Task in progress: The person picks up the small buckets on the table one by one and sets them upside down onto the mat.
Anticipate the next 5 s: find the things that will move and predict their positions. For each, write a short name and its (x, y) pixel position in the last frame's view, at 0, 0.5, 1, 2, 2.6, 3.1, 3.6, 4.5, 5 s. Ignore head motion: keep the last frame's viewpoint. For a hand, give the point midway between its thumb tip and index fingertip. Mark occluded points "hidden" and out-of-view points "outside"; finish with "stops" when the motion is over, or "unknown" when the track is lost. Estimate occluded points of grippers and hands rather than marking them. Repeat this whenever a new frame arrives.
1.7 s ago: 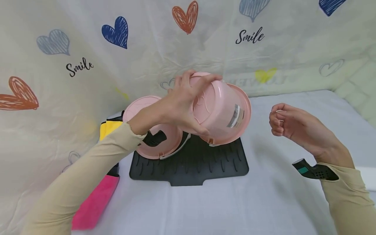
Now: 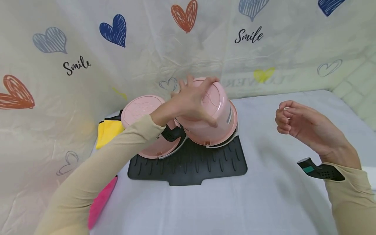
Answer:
small pink bucket with white handle: (209, 112) (219, 107) (236, 106) (215, 115) (215, 117) stops
left hand: (223, 101) (234, 95) (250, 92) (230, 102) (232, 104) (234, 102) (237, 102) stops
right hand: (291, 112) (296, 112) (302, 110) (299, 109) (298, 109) stops

